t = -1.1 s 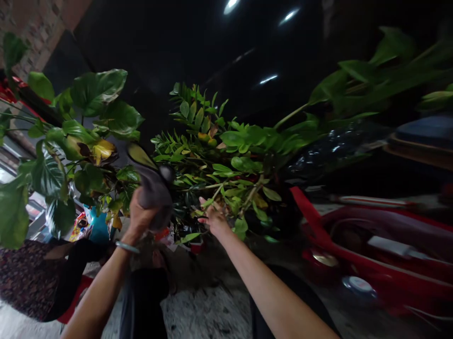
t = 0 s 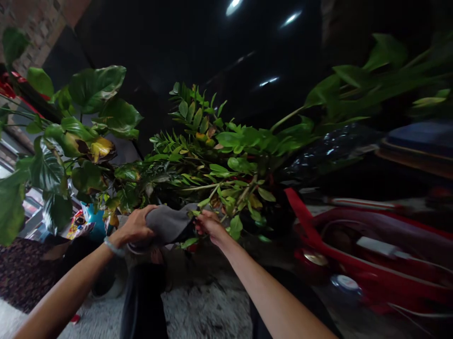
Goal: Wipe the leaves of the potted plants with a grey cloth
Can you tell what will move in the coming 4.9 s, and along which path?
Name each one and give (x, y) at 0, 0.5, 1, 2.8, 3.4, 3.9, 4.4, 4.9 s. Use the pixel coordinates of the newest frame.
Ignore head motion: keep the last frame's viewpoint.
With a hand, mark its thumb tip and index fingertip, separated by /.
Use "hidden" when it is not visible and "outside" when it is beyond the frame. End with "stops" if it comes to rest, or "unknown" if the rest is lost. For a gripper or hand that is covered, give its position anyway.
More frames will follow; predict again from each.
grey cloth: (167, 225) (142, 226) hidden (146, 183) (153, 205) (156, 202) (158, 210) (166, 213)
left hand: (155, 226)/(159, 205) (134, 232)/(133, 211) unknown
right hand: (191, 214)/(196, 217) (189, 216)/(193, 219) (188, 217)/(192, 220) (185, 225)/(190, 223) (184, 227)/(189, 225) (180, 231)/(185, 231) (179, 230)/(185, 229) (181, 226)/(187, 225)

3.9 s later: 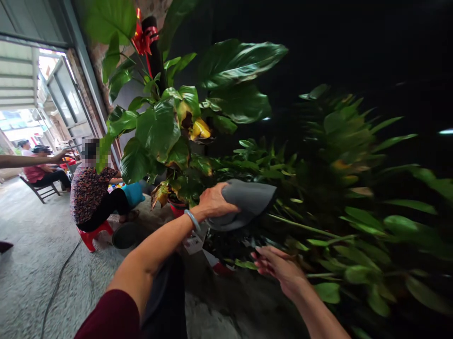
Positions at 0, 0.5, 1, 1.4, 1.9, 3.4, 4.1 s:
grey cloth: (242, 204) (247, 215) (248, 222) (248, 200) (245, 219) (229, 225) (227, 194)
left hand: (240, 214)/(231, 188) (241, 224)/(238, 195) (237, 227)/(241, 201) (236, 215)/(234, 188) (230, 229)/(233, 205) (217, 231)/(220, 211) (215, 203)/(215, 182)
right hand: (254, 248)/(261, 252) (256, 247)/(262, 251) (258, 244)/(265, 248) (253, 243)/(262, 246) (257, 244)/(263, 249) (259, 242)/(270, 249) (258, 242)/(266, 243)

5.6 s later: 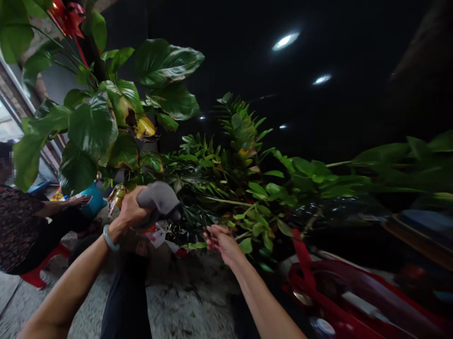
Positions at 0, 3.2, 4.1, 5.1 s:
grey cloth: (159, 202) (155, 197) (188, 221) (179, 244)
left hand: (153, 209)/(152, 194) (158, 199)/(155, 194) (188, 217)/(188, 204) (174, 244)/(176, 224)

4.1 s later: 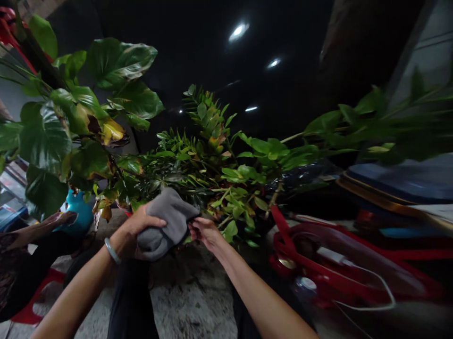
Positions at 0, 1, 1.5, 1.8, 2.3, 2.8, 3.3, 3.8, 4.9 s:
grey cloth: (167, 222) (164, 247) (151, 242) (140, 187) (145, 191) (150, 219) (159, 208) (166, 250) (178, 271)
left hand: (166, 218)/(166, 205) (158, 248)/(159, 227) (150, 239)/(150, 227) (140, 192)/(139, 182) (144, 193)/(144, 184) (149, 222)/(150, 207) (157, 209)/(156, 195) (166, 255)/(161, 234) (169, 275)/(182, 263)

